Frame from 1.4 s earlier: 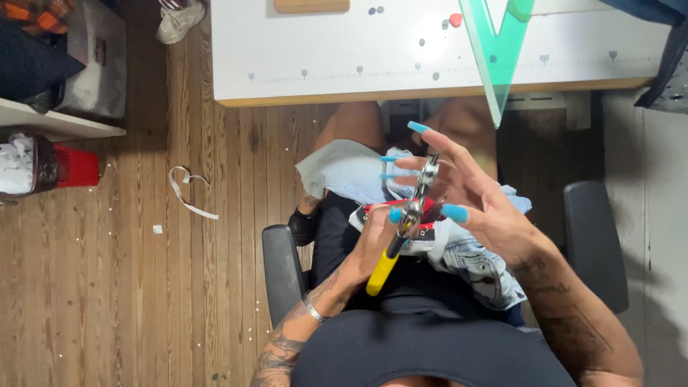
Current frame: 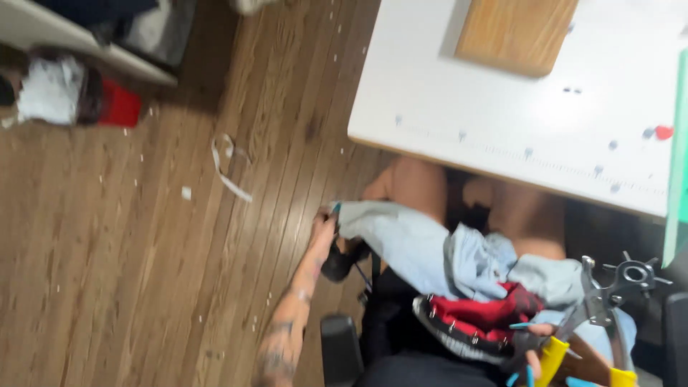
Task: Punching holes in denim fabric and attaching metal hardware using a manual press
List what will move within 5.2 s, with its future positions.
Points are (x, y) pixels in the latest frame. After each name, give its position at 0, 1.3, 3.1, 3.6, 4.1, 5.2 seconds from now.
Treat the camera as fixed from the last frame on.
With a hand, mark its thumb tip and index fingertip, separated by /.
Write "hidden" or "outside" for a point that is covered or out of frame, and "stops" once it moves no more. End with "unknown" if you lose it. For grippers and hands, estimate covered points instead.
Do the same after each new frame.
yellow-handled rotary hole punch pliers: (597, 310) outside (593, 323) (518, 365) (491, 325) (512, 349)
light blue denim jacket with red panel: (473, 279) outside hidden (429, 351) (446, 339) (408, 314)
left hand: (337, 206)/(330, 209) (569, 186)/(522, 173) unknown
right hand: (576, 328)/(540, 304) outside/(666, 197) outside/(498, 346) outside/(457, 360) (447, 319)/(440, 305) outside/(461, 318)

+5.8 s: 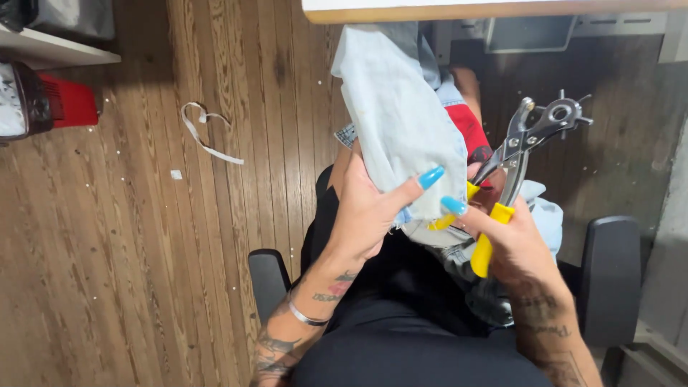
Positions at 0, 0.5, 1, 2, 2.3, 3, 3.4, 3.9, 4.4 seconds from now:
yellow-handled rotary hole punch pliers: (514, 151) (636, 180) outside (638, 213) (672, 203) (578, 331) (560, 288) (511, 221) (514, 214)
light blue denim jacket with red panel: (430, 161) (430, 167) (449, 189) (370, 226) (403, 212) (353, 354) (373, 312) (353, 237) (346, 219)
left hand: (429, 175)/(396, 134) (315, 178)/(308, 157) (518, 285)/(551, 252) (474, 117)/(447, 86) (465, 140)/(477, 124) (473, 317)/(473, 285) (460, 240)/(466, 237) (399, 155)/(409, 161) (384, 151)/(392, 148)
right hand: (454, 207)/(459, 173) (601, 214)/(578, 169) outside (587, 263)/(574, 213) (598, 294)/(609, 187) outside/(516, 314) (541, 363)/(515, 282) (513, 260)/(500, 195) (536, 240)/(526, 190)

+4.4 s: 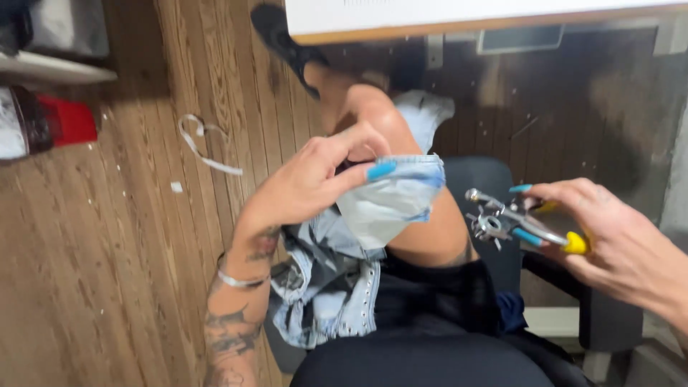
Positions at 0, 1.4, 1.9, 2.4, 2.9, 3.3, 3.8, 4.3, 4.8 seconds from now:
yellow-handled rotary hole punch pliers: (516, 220) (488, 184) (523, 245) (530, 186) (631, 259) (597, 218) (670, 231) (609, 181) (629, 167)
light blue denim jacket with red panel: (344, 239) (341, 235) (343, 244) (363, 256) (367, 292) (373, 293) (381, 291) (385, 237) (384, 250)
left hand: (380, 168)/(387, 163) (399, 194)/(416, 144) (468, 128)/(461, 133) (413, 196)/(424, 168) (404, 233)/(421, 233) (418, 237)/(429, 234) (437, 184)/(432, 191) (421, 217)/(414, 207) (451, 167)/(468, 157)
right hand: (540, 247)/(527, 196) (509, 223)/(484, 201) (551, 289)/(518, 240) (522, 255)/(491, 194) (580, 348)/(516, 262) (547, 300)/(516, 242) (601, 321)/(543, 242) (548, 247)/(525, 201) (566, 243)/(528, 185)

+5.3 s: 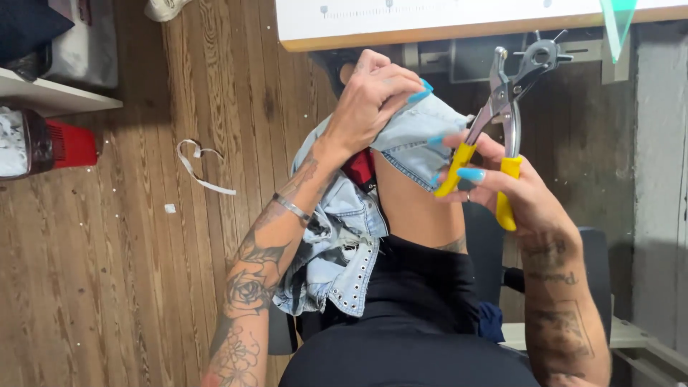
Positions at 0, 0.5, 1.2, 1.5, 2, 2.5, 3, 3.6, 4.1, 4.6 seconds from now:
yellow-handled rotary hole punch pliers: (501, 110) (501, 151) (512, 93) (572, 97) (537, 161) (541, 169) (435, 238) (431, 219) stops
light blue denim jacket with red panel: (346, 199) (343, 203) (335, 199) (345, 189) (384, 146) (382, 152) (367, 147) stops
left hand: (418, 93)/(425, 91) (389, 100)/(399, 86) (417, 166)/(392, 185) (436, 143)/(432, 133) (413, 163)/(391, 177) (402, 183)/(408, 177) (393, 183)/(395, 173) (403, 180)/(403, 179) stops
right hand: (472, 177)/(446, 143) (484, 208)/(447, 187) (486, 160)/(466, 133) (525, 184)/(492, 138) (497, 221)/(480, 186) (504, 221)/(496, 182) (430, 288)/(414, 256) (422, 268)/(411, 259) (418, 258)/(408, 244) (420, 258)/(415, 254)

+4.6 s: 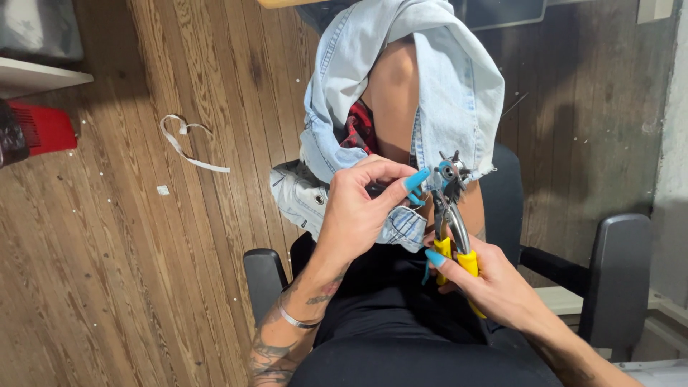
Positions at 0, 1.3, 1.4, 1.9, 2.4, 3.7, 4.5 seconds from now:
yellow-handled rotary hole punch pliers: (448, 215) (458, 222) (456, 223) (452, 218) (462, 218) (449, 208) (445, 211)
light blue denim jacket with red panel: (374, 134) (390, 129) (389, 133) (379, 139) (378, 137) (394, 125) (390, 128)
left hand: (413, 180)/(417, 176) (426, 180)/(426, 169) (445, 200)/(432, 173) (470, 208)/(469, 202) (478, 202)/(459, 199) (443, 154)/(430, 181) (442, 154)/(435, 182)
right hand: (435, 261)/(429, 253) (438, 252)/(444, 262) (437, 255)/(444, 264) (434, 262)/(435, 258) (429, 268)/(444, 277) (434, 262)/(415, 251) (411, 262)/(435, 275)

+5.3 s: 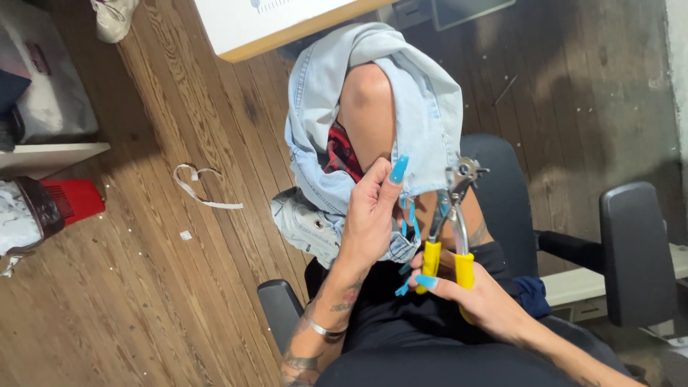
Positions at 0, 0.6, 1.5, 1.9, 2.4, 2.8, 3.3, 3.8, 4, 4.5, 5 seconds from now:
yellow-handled rotary hole punch pliers: (450, 215) (447, 217) (445, 216) (443, 213) (441, 213) (443, 217) (447, 216) (424, 226) (439, 227) (445, 226) (444, 224)
left hand: (399, 171)/(395, 196) (396, 171)/(397, 194) (396, 171)/(398, 193) (396, 170)/(397, 193) (395, 169)/(396, 192) (404, 170)/(401, 195) (436, 163)/(442, 178) (385, 167)/(362, 203) (380, 165)/(370, 195) (379, 166)/(386, 174) (382, 167)/(389, 173)
right hand: (424, 279)/(412, 267) (429, 276)/(417, 264) (431, 271)/(417, 268) (430, 269)/(418, 267) (428, 265)/(428, 282) (412, 263)/(426, 277) (430, 267)/(449, 278) (416, 283)/(412, 278) (424, 286)/(404, 274) (432, 280)/(419, 279) (429, 277)/(426, 280)

